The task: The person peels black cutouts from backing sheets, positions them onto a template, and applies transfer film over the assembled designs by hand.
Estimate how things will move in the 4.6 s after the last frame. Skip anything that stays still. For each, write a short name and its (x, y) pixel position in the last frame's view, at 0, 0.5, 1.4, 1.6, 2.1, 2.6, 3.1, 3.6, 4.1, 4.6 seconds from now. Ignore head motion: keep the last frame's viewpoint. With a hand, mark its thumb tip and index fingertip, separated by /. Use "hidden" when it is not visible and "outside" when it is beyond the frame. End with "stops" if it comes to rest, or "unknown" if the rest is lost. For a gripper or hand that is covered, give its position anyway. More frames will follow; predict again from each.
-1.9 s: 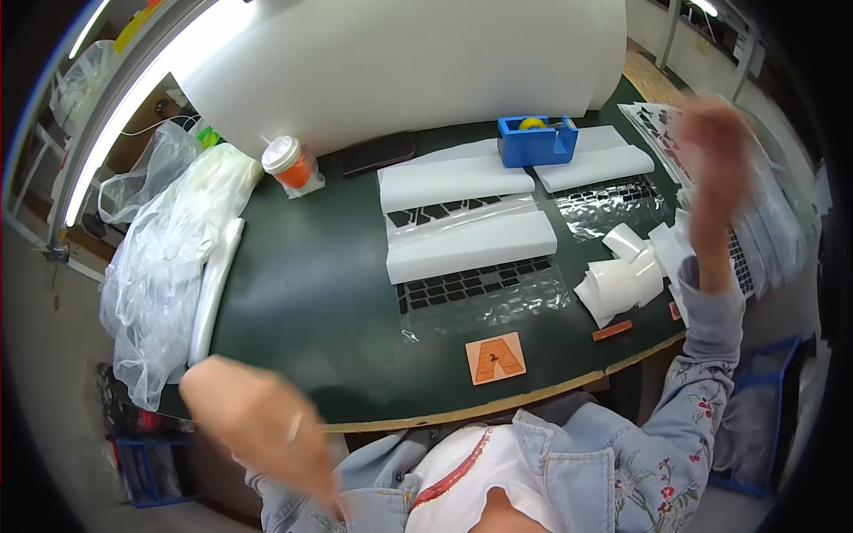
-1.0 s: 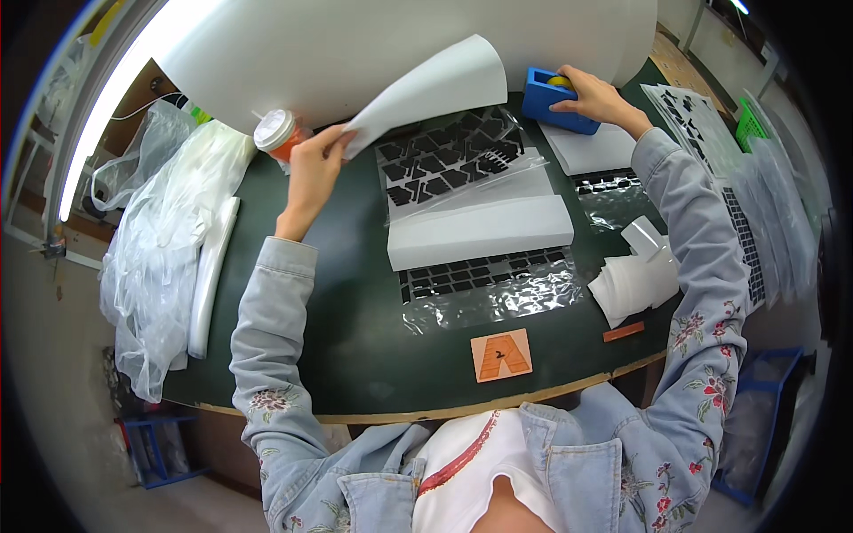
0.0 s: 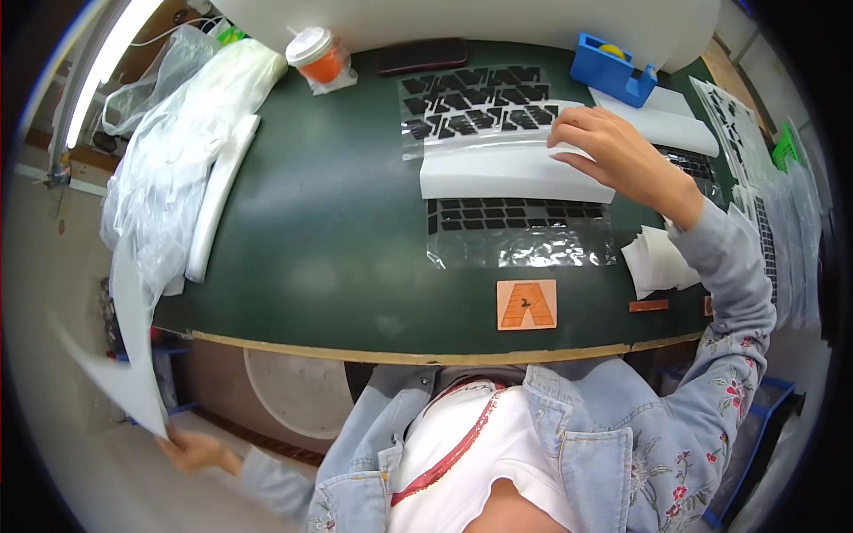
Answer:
clear sheet of angular black cutouts: (477, 107) (477, 107) (475, 110) (485, 101) (510, 133) (508, 135) stops
comb-shaped black cutout: (530, 117) (530, 117) hidden hidden (564, 153) (571, 148) (569, 155) stops
left hand: (169, 425)/(158, 421) (301, 414)/(287, 408) (468, 219)/(500, 203) (476, 212)/(512, 198) (476, 214)/(489, 194) (443, 225)/(458, 197) (431, 227)/(454, 190) (425, 228)/(447, 196) (414, 226)/(437, 192) (423, 221)/(454, 193)
right hand: (562, 162)/(559, 148) (557, 209)/(547, 188) (551, 147)/(547, 135) (562, 134)/(561, 126) (595, 191)/(582, 178) (599, 207)/(582, 188) (589, 313)/(585, 279) (594, 301)/(599, 283) (699, 246)/(693, 215) (689, 282)/(683, 252)

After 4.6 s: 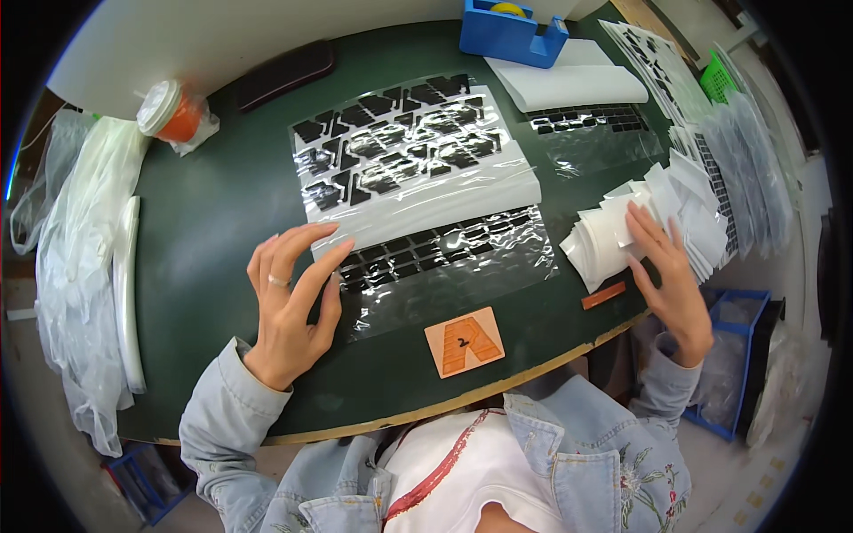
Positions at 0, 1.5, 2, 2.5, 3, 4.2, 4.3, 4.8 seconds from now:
comb-shaped black cutout: (476, 147) (476, 147) (473, 149) (488, 117) (471, 338) stops
small black rectangular cutout: hidden hidden hidden hidden hidden (482, 243) (479, 242) (459, 357)
left hand: (321, 281)/(343, 241) (367, 278)/(376, 226) (370, 276)/(375, 228) (373, 273)/(374, 226) (386, 323)/(403, 300) (444, 413)/(475, 345) (445, 409)/(461, 338) (436, 396)/(442, 337)
right hand: (643, 250)/(631, 220) (518, 145)/(511, 136) (523, 152)/(505, 145) (510, 111)/(507, 105) (489, 304)/(496, 295) (507, 251)/(498, 238) (508, 252)/(500, 237) (485, 352)/(484, 345)

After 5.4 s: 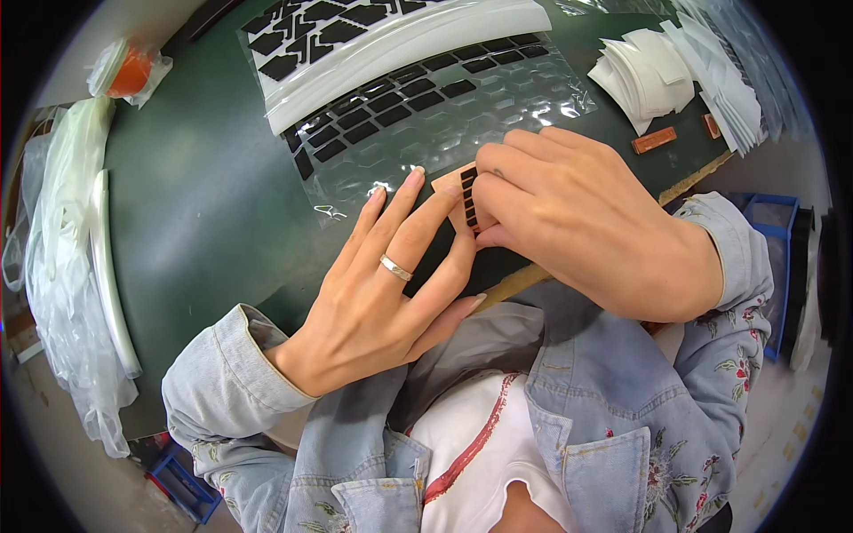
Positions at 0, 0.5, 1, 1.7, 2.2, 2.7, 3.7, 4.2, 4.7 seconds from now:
small black rectangular cutout: hidden hidden hidden outside (529, 205) stops
small transfer film piece: hidden hidden hidden hidden hidden hidden (667, 53) (648, 58) (648, 46)
left hand: (454, 300)/(465, 235) (461, 290)/(468, 224) (401, 238)/(445, 180) (403, 222)/(431, 179) (455, 288)/(492, 224) (472, 308)/(504, 227) (482, 328)/(506, 215) (483, 437)/(531, 381) (593, 392)/(614, 371)
right hand: (502, 239)/(508, 209) (565, 251)/(527, 229) outside outside (547, 211)/(554, 205) (547, 215)/(557, 210) (664, 115)/(668, 62) (674, 82)/(660, 58) (679, 68)/(662, 53)

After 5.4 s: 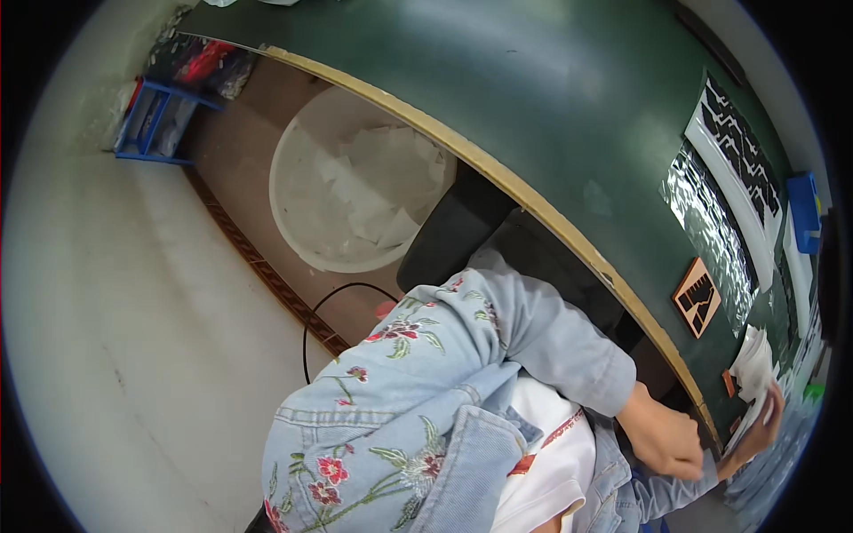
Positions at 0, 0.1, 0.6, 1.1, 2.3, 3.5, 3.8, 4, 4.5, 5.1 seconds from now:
small transfer film piece: (739, 366) (734, 366) (696, 369) (684, 369) (711, 419) (694, 294) (693, 292) (692, 293) (698, 299) (698, 299)
left hand: (681, 478)/(667, 471) (715, 461)/(706, 459) (647, 368)/(691, 355) (647, 360)/(670, 351) (383, 177)/(367, 184) (680, 262)/(669, 267) (677, 265)/(671, 266) (676, 266)/(671, 266) (664, 246)/(656, 257) (690, 415)/(682, 406)
right hand: (767, 397)/(769, 391) (770, 422)/(778, 417) (680, 373)/(721, 351) (681, 373)/(713, 356) (741, 419)/(736, 415) (703, 300)/(739, 288) (701, 300)/(737, 287) (700, 301)/(737, 286) (650, 316)/(703, 277) (755, 432)/(765, 432)

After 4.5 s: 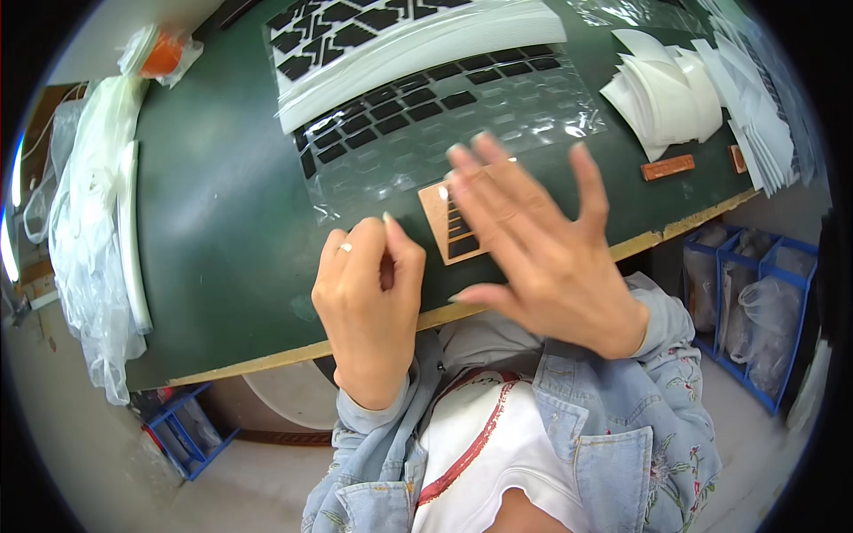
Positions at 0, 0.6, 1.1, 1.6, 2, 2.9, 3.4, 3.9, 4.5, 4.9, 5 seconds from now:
white textured release sheet: hidden hidden (775, 112) (761, 80) (619, 255) (664, 262) (664, 267) (658, 283) (665, 284) stops
small white paper slip: hidden hidden hidden hidden hidden (580, 198) (580, 198) (572, 194) (604, 203) (619, 214) (613, 208)
small white paper slip: hidden hidden hidden hidden hidden (621, 198) (621, 198) (621, 198) (621, 198) (628, 215) (623, 206)
left hand: (392, 231)/(387, 263) (527, 419)/(544, 382) (575, 366)/(595, 365) (595, 342)/(618, 349) (551, 298)/(586, 241) (665, 253)/(666, 251) (662, 253)/(662, 246) (653, 271)/(652, 267) (662, 275)/(656, 269) stops
right hand: (464, 287)/(457, 182) (759, 122)/(767, 103) (779, 115)/(783, 111) unknown

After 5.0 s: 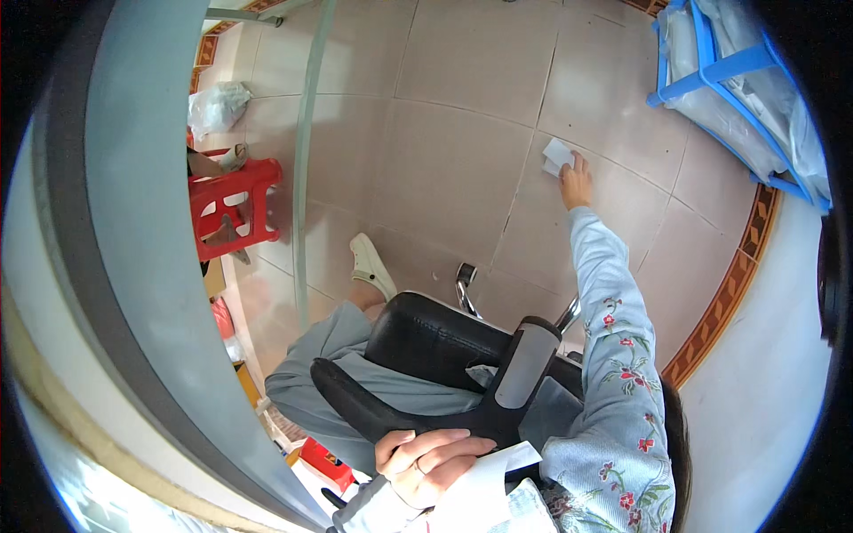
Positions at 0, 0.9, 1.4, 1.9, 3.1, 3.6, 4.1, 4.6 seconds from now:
white textured release sheet: (482, 488) (488, 484) (498, 481) (507, 467) outside outside outside outside
small white paper slip: (554, 164) (561, 171) (574, 121) (546, 130) hidden hidden hidden hidden
small white paper slip: (560, 151) (585, 114) (585, 114) (555, 115) hidden hidden hidden hidden
left hand: (485, 464)/(473, 455) (486, 462)/(473, 455) (475, 475)/(472, 464) (480, 465)/(481, 450) outside outside outside outside
right hand: (560, 175)/(559, 173) (572, 169)/(575, 165) (586, 122)/(585, 122) (562, 133)/(557, 136) outside outside outside outside

